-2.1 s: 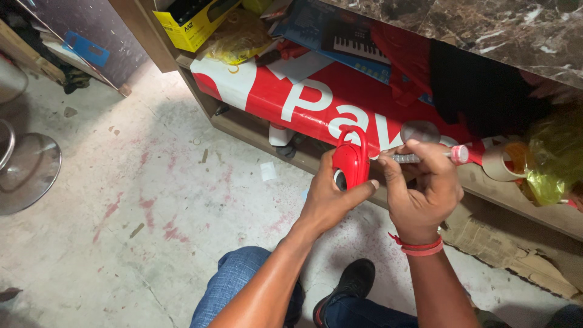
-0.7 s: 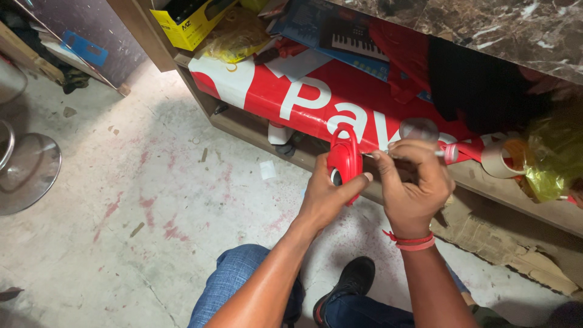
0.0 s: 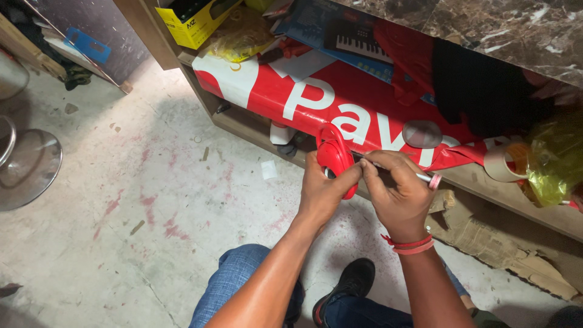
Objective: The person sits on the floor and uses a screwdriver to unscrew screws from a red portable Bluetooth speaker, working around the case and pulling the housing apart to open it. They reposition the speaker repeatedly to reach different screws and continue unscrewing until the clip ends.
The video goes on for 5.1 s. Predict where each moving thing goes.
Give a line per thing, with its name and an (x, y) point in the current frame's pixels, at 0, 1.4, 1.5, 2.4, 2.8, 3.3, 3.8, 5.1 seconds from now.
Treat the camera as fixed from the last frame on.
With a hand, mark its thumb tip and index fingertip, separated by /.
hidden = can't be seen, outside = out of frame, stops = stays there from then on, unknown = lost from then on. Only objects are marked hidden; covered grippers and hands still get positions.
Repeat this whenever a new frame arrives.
silver screwdriver with pink cap: (397, 169) (396, 167) (397, 166) (395, 168) (408, 159) (405, 161) (403, 168) (408, 167)
left hand: (360, 165)/(342, 154) (362, 165)/(343, 153) (362, 166)/(340, 153) (355, 174)/(312, 145) (363, 176)/(326, 146) (364, 171)/(337, 151) (354, 160)/(337, 151) (360, 168)/(326, 142)
right hand: (365, 163)/(370, 156) (367, 158)/(368, 152) (367, 159)/(369, 151) (369, 162)/(366, 158) (376, 157)/(377, 152) (374, 159)/(375, 155) stops

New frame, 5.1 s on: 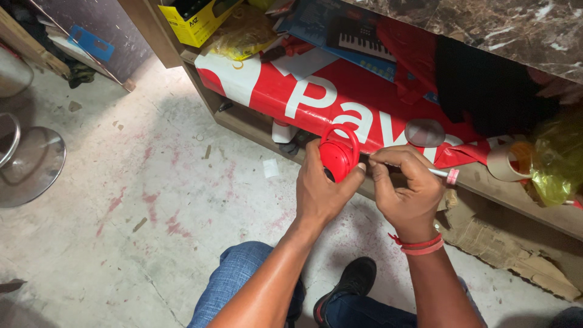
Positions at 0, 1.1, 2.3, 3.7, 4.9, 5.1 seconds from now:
red portable speaker: (339, 159) (326, 154) (342, 159) (341, 158) stops
silver screwdriver with pink cap: (410, 166) (419, 168) (406, 172) (384, 167) (397, 169) (396, 169)
left hand: (362, 167)/(328, 140) (349, 156)/(327, 148) (362, 169)/(334, 132) (364, 166)/(335, 137) stops
right hand: (375, 160)/(376, 157) (384, 153)/(387, 150) (373, 160)/(375, 156) (359, 156)/(359, 137) (373, 154)/(370, 148) (369, 154)/(369, 147)

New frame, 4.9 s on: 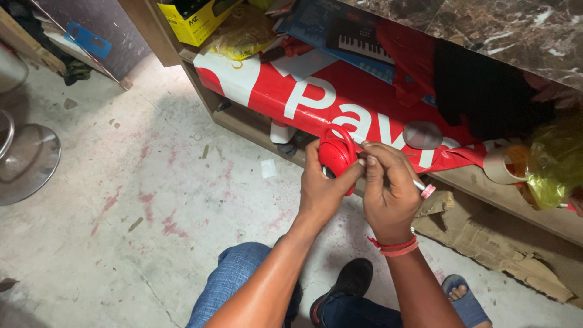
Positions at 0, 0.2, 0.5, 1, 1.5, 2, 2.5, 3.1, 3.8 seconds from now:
red portable speaker: (336, 158) (336, 158) (337, 158) (348, 165) (345, 161) (343, 161) (344, 161) (347, 160) (361, 167)
silver screwdriver with pink cap: (395, 170) (394, 171) (391, 170) (390, 167) (400, 163) (401, 162) (401, 162) (399, 174) (413, 185)
left hand: (362, 165)/(332, 141) (360, 164)/(331, 140) (358, 164)/(331, 140) (368, 178)/(345, 141) (367, 171)/(337, 141) (368, 170)/(336, 141) (371, 173)/(333, 137) (366, 179)/(334, 127) (375, 189)/(347, 137)
right hand: (372, 156)/(369, 149) (368, 156)/(368, 149) (363, 157)/(363, 147) (367, 158)/(363, 144) (368, 155)/(372, 145) (362, 156)/(376, 142) (359, 159)/(376, 155) (378, 153)/(382, 173) (388, 155)/(385, 179)

